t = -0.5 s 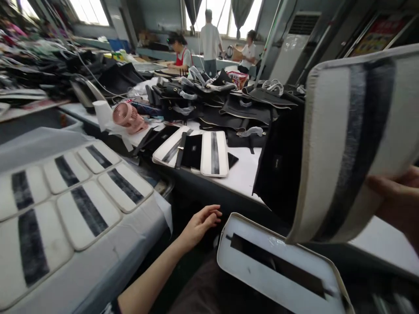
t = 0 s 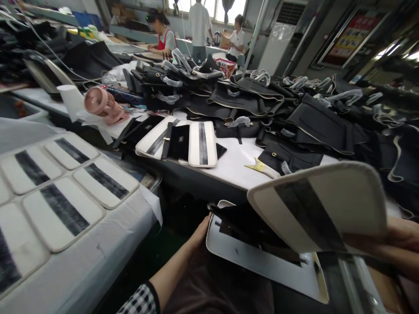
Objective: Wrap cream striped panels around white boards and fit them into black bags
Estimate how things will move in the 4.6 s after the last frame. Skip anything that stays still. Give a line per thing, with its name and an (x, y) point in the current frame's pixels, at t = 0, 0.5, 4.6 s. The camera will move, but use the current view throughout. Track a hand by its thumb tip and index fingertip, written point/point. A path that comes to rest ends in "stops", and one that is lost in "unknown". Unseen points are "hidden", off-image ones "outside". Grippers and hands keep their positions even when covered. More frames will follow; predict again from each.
cream striped panel with black lining: hidden (277, 235) (266, 240)
left hand: (215, 214)/(218, 216) (217, 214)/(222, 217) (221, 199)/(221, 201)

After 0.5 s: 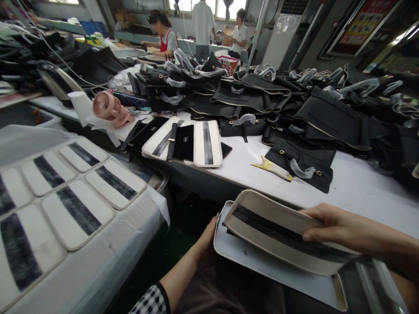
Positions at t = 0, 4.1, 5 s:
white slotted board with cream rim: (278, 260) (275, 248) (278, 244)
cream striped panel with black lining: (288, 237) (276, 242) (278, 241)
left hand: (223, 214)/(229, 218) (227, 199)/(227, 201) (222, 204)/(224, 213)
right hand: (306, 236)/(301, 238) (233, 237)/(229, 210) (230, 234)/(227, 211)

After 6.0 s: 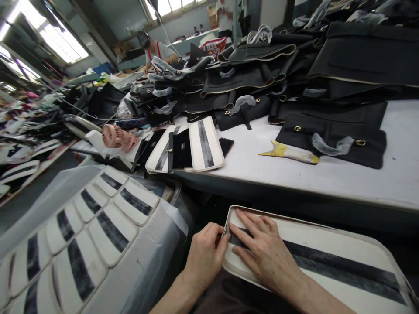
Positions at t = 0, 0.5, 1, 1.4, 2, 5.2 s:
white slotted board with cream rim: (314, 264) (314, 264) (316, 264) (318, 270) (321, 272) (309, 257)
cream striped panel with black lining: (314, 262) (314, 259) (317, 258) (319, 262) (321, 264) (307, 253)
left hand: (227, 235)/(228, 239) (228, 228)/(224, 232) (231, 229)/(223, 229) (226, 234)/(224, 239) (228, 227)/(223, 236) outside/(411, 301)
right hand: (236, 245)/(229, 226) (239, 241)/(235, 215) (239, 237)/(235, 212) (238, 241)/(235, 214) (240, 242)/(235, 216) unknown

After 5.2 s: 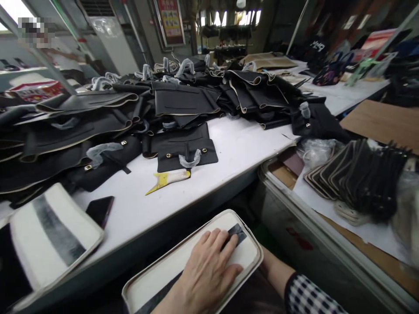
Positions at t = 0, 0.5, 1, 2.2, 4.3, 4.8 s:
white slotted board with cream rim: (195, 272) (198, 266) (196, 273) (185, 277) hidden hidden
cream striped panel with black lining: (193, 270) (194, 267) (193, 271) (184, 279) hidden hidden

